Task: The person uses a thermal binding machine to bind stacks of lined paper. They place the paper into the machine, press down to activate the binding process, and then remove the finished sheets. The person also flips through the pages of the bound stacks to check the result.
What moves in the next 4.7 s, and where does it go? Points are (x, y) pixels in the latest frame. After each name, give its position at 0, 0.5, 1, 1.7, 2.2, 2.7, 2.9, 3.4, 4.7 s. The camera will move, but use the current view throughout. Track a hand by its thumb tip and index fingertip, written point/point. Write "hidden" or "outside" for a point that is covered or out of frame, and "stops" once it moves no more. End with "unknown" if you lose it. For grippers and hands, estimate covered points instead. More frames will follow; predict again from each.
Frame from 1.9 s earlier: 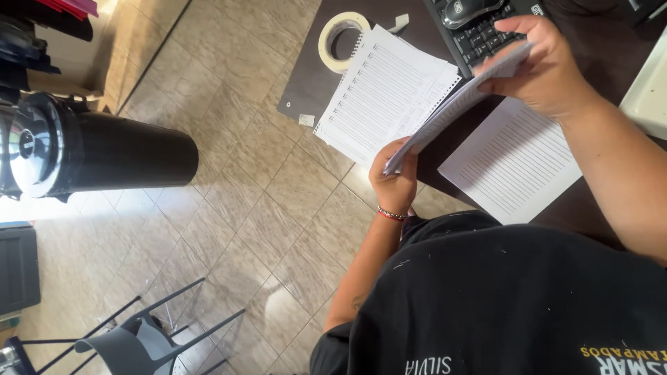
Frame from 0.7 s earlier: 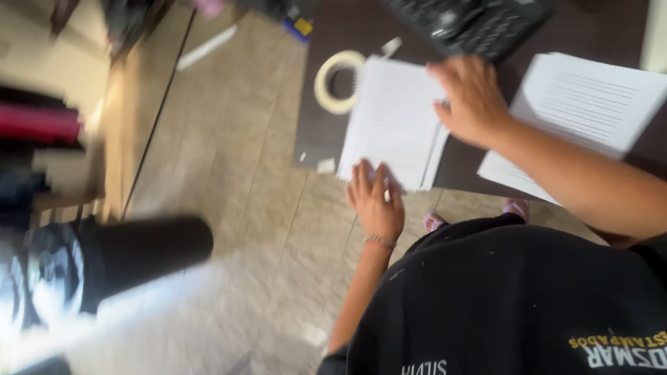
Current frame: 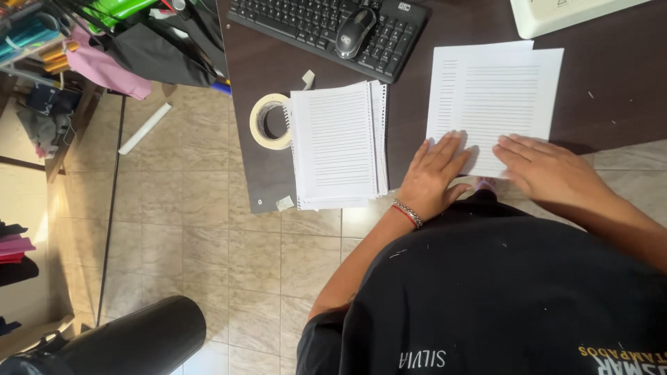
second batch of lined sheets: (498, 107) (552, 77) (493, 106) (497, 104) (518, 86) (510, 100) (508, 102) (518, 89) (526, 108)
left hand: (468, 185)/(471, 148) (456, 176)/(452, 156) (443, 169)/(452, 166) (443, 166)/(441, 149) (433, 163)/(442, 157) (438, 162)/(443, 154) (439, 164)/(438, 153) (447, 167)/(447, 159) (452, 179)/(438, 178)
right hand: (511, 176)/(496, 149) (606, 109)/(594, 86) (511, 178)/(491, 163) (508, 166)/(501, 157) (520, 161)/(500, 144) (500, 163)/(500, 159) (501, 165)/(506, 157) (543, 136)/(538, 139) (503, 179)/(501, 168)

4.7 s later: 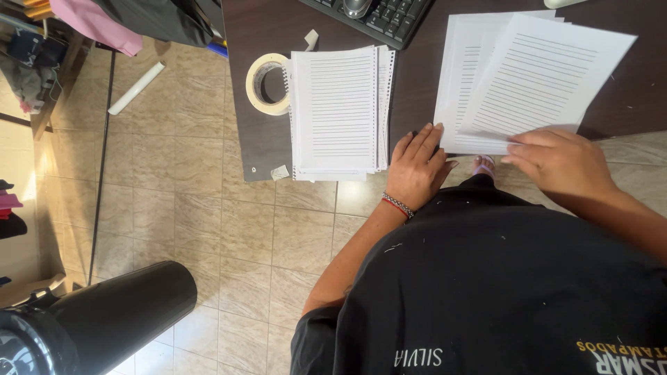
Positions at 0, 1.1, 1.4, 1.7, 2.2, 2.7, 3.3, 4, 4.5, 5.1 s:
second batch of lined sheets: (544, 85) (540, 60) (559, 45) (535, 71) (523, 77) (513, 77) (539, 41) outside outside outside
left hand: (455, 159)/(441, 157) (489, 122)/(488, 115) (495, 123)/(496, 106) (500, 116)/(495, 110) (490, 113)/(488, 109) (484, 111)/(480, 110) (499, 86)/(490, 87) outside outside outside
right hand: (508, 163)/(506, 152) (575, 55)/outside (608, 36)/(596, 9) (564, 59)/(570, 9) (550, 59)/(555, 22) (534, 66)/(536, 39) (579, 41)/(573, 14) outside outside outside

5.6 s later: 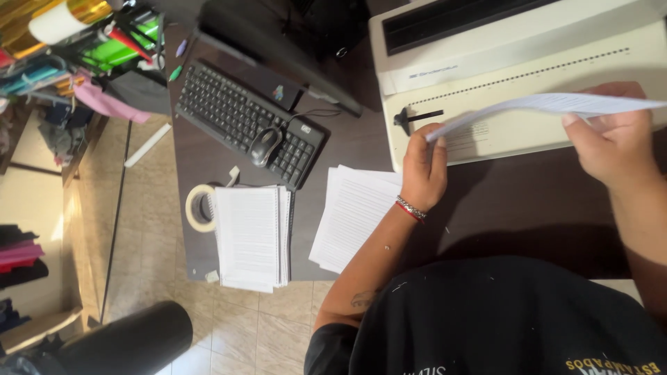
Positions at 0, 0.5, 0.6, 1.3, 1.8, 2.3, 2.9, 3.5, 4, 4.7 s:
second batch of lined sheets: (542, 104) (530, 98) (538, 93) (524, 119) (492, 133) (487, 122) (483, 127) (488, 128) (512, 100) (524, 91)
left hand: (440, 141)/(440, 126) (437, 135)/(432, 118) (437, 135)/(436, 121) (436, 149)/(436, 143) (429, 174)/(426, 153) (454, 155)/(464, 131) (452, 160)/(460, 136) (469, 187)/(465, 134) (436, 119)/(435, 116) (442, 127)/(439, 113)
right hand: (570, 114)/(591, 90) (567, 106)/(597, 65) (580, 105)/(601, 78) (591, 121)/(592, 106) (558, 128)/(573, 105) (555, 117)/(569, 93) (545, 124)/(559, 92) (547, 126)/(565, 90) (603, 88)/(627, 122) (563, 94)/(569, 69)

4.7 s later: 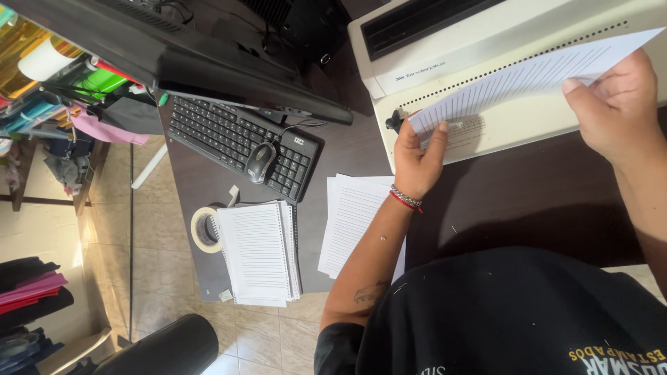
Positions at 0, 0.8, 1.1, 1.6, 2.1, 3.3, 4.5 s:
second batch of lined sheets: (526, 81) (503, 121) (495, 117) (491, 115) (487, 117) (483, 115) (483, 95)
left hand: (441, 127)/(437, 112) (446, 176)/(414, 141) (458, 194)/(415, 151) (448, 159)/(457, 134) (447, 158)/(457, 134) (450, 156)/(466, 130) (445, 137)/(461, 109)
right hand: (569, 79)/(573, 53) (564, 132)/(584, 96) (560, 125)/(579, 90) (555, 125)/(575, 90) (546, 127)/(565, 71) (556, 128)/(563, 91) (551, 103)/(554, 76)

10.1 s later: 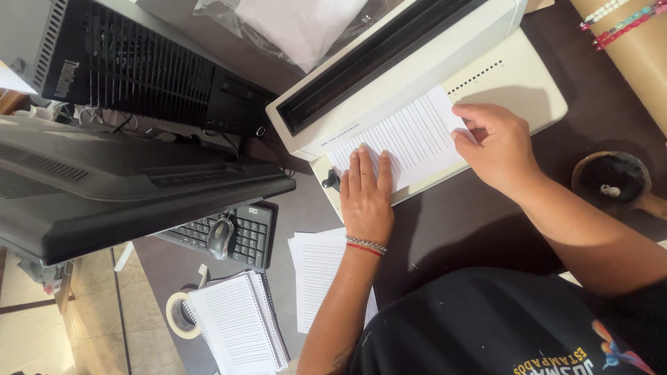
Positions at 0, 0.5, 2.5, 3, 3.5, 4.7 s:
second batch of lined sheets: (400, 143) (400, 142) (406, 139) (380, 143) (261, 282) (224, 336)
loose pile of lined paper: (321, 276) (321, 276) (321, 276) (321, 276) (321, 276) (322, 327)
left hand: (378, 177)/(383, 154) (379, 176)/(383, 154) (388, 153)/(388, 148) (402, 153)/(406, 144) (259, 332)/(254, 320) (344, 340)/(318, 320)

